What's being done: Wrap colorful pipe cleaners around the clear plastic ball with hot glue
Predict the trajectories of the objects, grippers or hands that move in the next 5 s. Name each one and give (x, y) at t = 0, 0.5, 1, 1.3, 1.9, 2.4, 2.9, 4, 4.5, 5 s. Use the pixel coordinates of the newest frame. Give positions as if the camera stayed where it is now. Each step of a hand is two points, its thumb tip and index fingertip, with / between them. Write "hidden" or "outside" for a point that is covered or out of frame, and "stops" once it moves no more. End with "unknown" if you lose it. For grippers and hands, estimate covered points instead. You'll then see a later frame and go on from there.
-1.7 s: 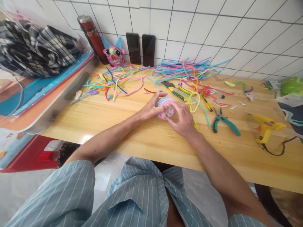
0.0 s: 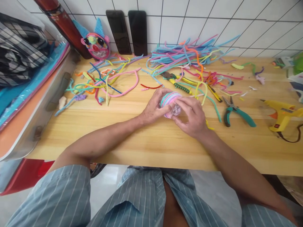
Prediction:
right hand: (172, 116)/(173, 101) (172, 114)/(175, 101) (172, 116)/(176, 103) stops

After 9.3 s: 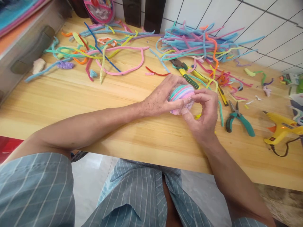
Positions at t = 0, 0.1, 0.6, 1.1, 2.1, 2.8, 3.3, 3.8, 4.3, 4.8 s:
left hand: (189, 104)/(189, 86) (189, 104)/(188, 86) (189, 102)/(187, 85) (188, 101)/(187, 85) (189, 100)/(189, 86) (184, 100)/(183, 84) (178, 105)/(183, 98) (176, 109)/(183, 97) (178, 107)/(184, 97) (178, 108)/(186, 99)
right hand: (181, 109)/(190, 98) (178, 108)/(189, 98) (176, 109)/(189, 96) (175, 111)/(190, 94) (176, 113)/(193, 94) (173, 110)/(190, 91) (174, 108)/(190, 89) (174, 107)/(190, 89) (175, 107)/(191, 89) (175, 108)/(193, 88)

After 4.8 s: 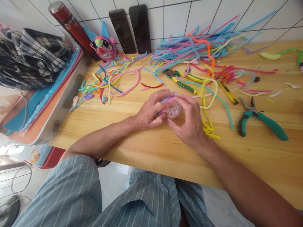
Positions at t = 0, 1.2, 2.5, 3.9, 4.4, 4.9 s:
yellow hot glue gun: outside outside outside outside outside (288, 116)
left hand: (167, 117)/(173, 107) (167, 111)/(172, 107) (170, 108)/(170, 94) (168, 106)/(168, 90) stops
right hand: (166, 117)/(173, 97) (164, 117)/(170, 101) (165, 120)/(168, 104) (210, 98)/(207, 97) (295, 141)/(298, 140) unknown

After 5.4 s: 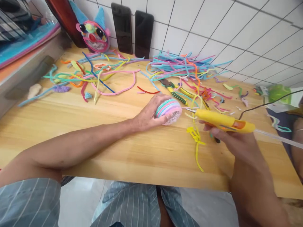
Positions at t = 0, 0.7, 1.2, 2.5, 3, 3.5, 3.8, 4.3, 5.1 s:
yellow hot glue gun: (223, 122) (212, 120) (208, 120) stops
right hand: (207, 128)/(205, 124) (197, 128)/(195, 127) (195, 127)/(195, 128) (194, 127)/(192, 128) (195, 126)/(193, 129) (195, 126)/(196, 131) stops

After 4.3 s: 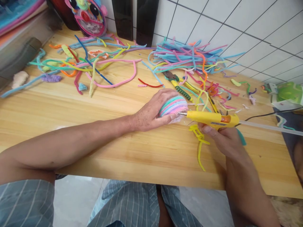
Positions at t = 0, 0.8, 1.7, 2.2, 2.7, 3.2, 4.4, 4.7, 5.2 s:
right hand: (199, 126)/(202, 130) (200, 125)/(203, 130) (200, 124)/(200, 127) (198, 124)/(198, 127) (199, 124)/(196, 126) (198, 124)/(197, 126) (197, 125)/(199, 129) stops

